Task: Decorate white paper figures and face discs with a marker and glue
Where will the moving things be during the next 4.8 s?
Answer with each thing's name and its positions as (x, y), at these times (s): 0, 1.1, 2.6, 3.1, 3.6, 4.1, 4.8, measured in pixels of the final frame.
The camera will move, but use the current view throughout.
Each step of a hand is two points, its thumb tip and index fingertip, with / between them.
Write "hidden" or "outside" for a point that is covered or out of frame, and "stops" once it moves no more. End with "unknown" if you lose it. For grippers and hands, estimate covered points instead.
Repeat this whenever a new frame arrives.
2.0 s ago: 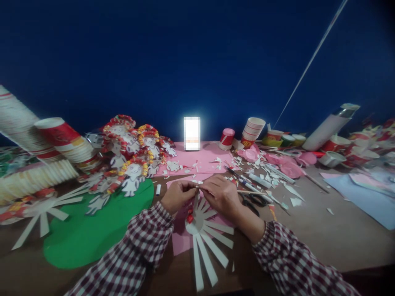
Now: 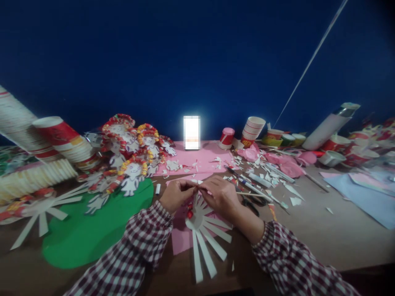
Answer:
paper cup cut into fanned white strips: (197, 219) (197, 216) (197, 213) (197, 212) (198, 210) stops
left hand: (201, 189)/(200, 188) (198, 185)/(198, 191) (201, 185)/(198, 195) (199, 185)/(199, 188) (201, 187)/(197, 179) (202, 188)/(201, 187) (200, 183)/(194, 195)

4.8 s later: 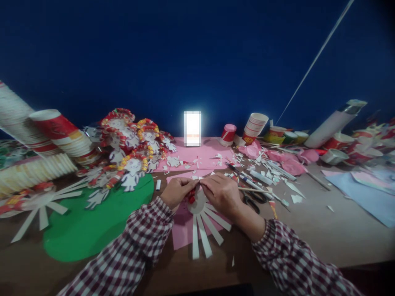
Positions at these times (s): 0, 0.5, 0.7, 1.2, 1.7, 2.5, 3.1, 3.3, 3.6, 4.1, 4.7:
left hand: (201, 180)/(195, 191) (201, 183)/(197, 189) (200, 184)/(198, 188) (201, 184)/(200, 182) (201, 178)/(199, 188) (202, 182)/(198, 190) (201, 184)/(200, 187) (201, 183)/(200, 185) (201, 181)/(199, 186) (201, 179)/(198, 188) (200, 181)/(197, 190)

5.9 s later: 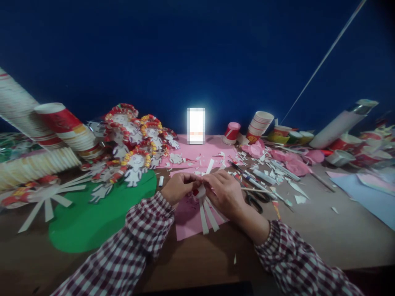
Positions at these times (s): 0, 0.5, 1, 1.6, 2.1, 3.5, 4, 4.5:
left hand: (205, 184)/(204, 183) (203, 184)/(202, 183) (204, 183)/(202, 182) (206, 182)/(203, 183) (204, 181)/(201, 182) (199, 171)/(196, 178) (197, 175)/(193, 178) (198, 172)/(198, 176)
right hand: (206, 184)/(201, 180) (206, 183)/(203, 180) (206, 182)/(202, 181) (204, 183)/(202, 182) (204, 184)/(202, 182) (213, 176)/(212, 176) (207, 186)/(203, 183) (208, 183)/(203, 181)

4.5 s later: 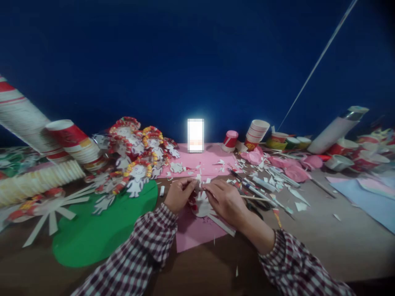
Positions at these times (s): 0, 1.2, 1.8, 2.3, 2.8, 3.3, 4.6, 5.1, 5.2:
paper cup cut into fanned white strips: (202, 206) (206, 220) (205, 223) stops
left hand: (198, 182)/(198, 185) (206, 188)/(203, 188) (205, 189)/(205, 189) (203, 185)/(203, 192) (204, 187)/(203, 193) (205, 189)/(205, 194) (205, 192)/(202, 194) (206, 189)/(203, 193) (206, 189)/(203, 193)

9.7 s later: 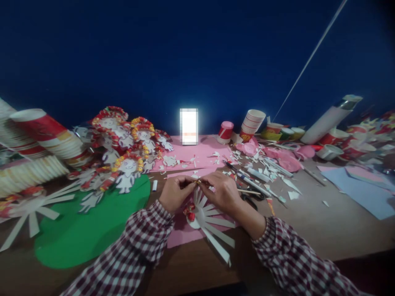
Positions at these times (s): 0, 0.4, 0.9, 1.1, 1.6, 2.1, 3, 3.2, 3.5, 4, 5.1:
paper cup cut into fanned white strips: (198, 216) (198, 216) (197, 214) (197, 214) (196, 215) (197, 214) (196, 212) (195, 211) (195, 212) (196, 209) (196, 208)

